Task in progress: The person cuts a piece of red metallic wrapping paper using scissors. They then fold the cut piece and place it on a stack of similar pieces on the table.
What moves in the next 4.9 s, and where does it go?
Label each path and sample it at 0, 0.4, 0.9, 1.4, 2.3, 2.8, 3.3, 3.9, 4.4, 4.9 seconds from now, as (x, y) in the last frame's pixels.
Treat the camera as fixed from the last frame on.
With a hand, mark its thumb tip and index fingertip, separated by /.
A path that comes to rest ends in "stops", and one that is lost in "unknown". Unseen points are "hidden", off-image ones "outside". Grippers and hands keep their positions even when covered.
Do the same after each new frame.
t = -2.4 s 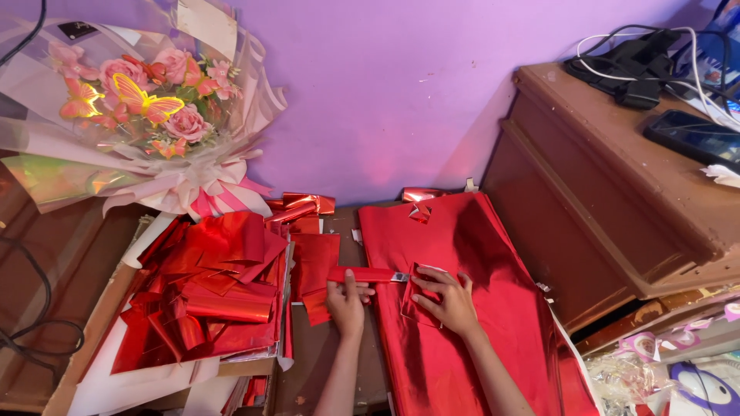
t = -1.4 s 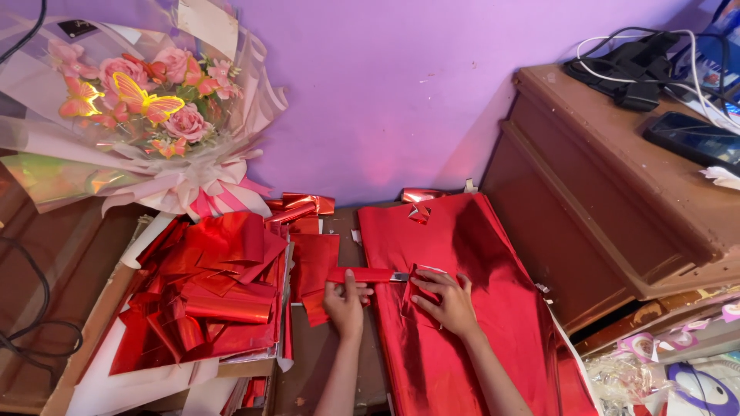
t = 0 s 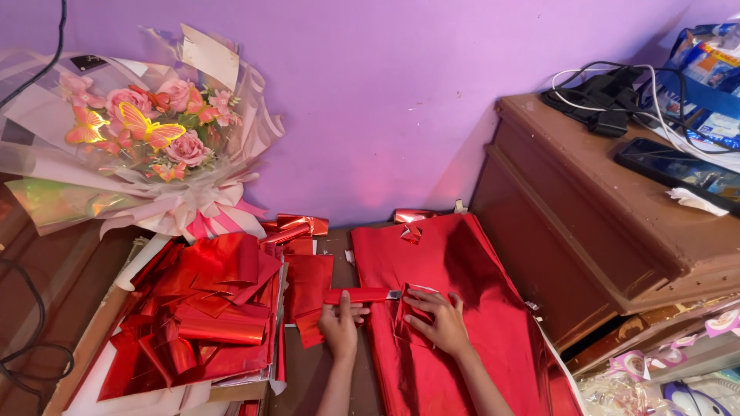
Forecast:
left hand: (345, 293)/(349, 300) (343, 293)/(348, 300) (345, 291)/(350, 298) (344, 292)/(350, 300) (341, 291)/(347, 297) (349, 291)/(353, 294) (349, 291)/(352, 295) (351, 291)/(354, 295) (342, 291)/(345, 297) (348, 291)/(333, 286)

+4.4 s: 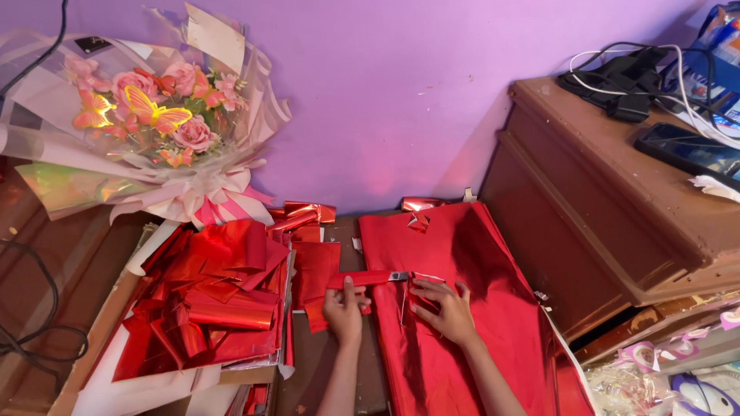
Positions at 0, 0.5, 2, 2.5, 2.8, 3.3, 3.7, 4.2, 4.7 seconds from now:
red utility knife: (369, 277) (368, 273) (394, 272) stops
folded red foil piece: (427, 303) (425, 303) (456, 285) (452, 271) (440, 286) (281, 246) (232, 248) (224, 257) (224, 257)
curled red foil piece: (331, 312) (331, 312) (331, 312) (331, 312) (331, 312) (331, 312) (331, 312) (349, 304) (232, 242)
left hand: (347, 279)/(351, 286) (353, 280)/(338, 275) (436, 298)/(428, 291) (464, 319)/(454, 283) (427, 296)/(402, 261) (277, 261)/(238, 236) (262, 265)/(244, 237) (349, 292)/(343, 277) (268, 273)/(270, 238)
right hand: (412, 307)/(410, 291) (411, 308)/(410, 292) (449, 283)/(455, 280) (468, 278)/(468, 295) (444, 292)/(445, 289) (419, 317)/(419, 306) (415, 309)/(422, 306) (428, 308)/(422, 307) (425, 315)/(421, 304)

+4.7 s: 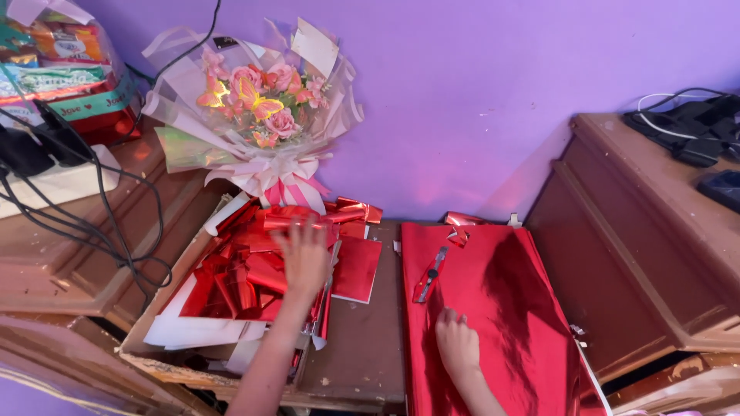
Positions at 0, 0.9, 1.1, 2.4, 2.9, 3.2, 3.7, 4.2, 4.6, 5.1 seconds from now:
rectangular red foil sheet: (357, 269) (392, 262) (449, 303) (441, 244) (447, 245) (445, 250) (442, 245) (442, 250) stops
left hand: (318, 253)/(325, 222) (389, 289)/(398, 270) (427, 333)/(450, 323) (419, 248)/(411, 231) (416, 243)/(420, 235) (436, 259)/(427, 247) (432, 255)/(427, 243) (426, 254)/(422, 247) stops
right hand: (453, 325)/(451, 314) (451, 318)/(450, 314) (474, 317)/(462, 309) (458, 254)/(453, 252) (455, 259)/(451, 250) (452, 261)/(451, 254) (455, 250)/(450, 248) (453, 249)/(461, 249) (457, 249)/(457, 243) (451, 253)/(456, 243)

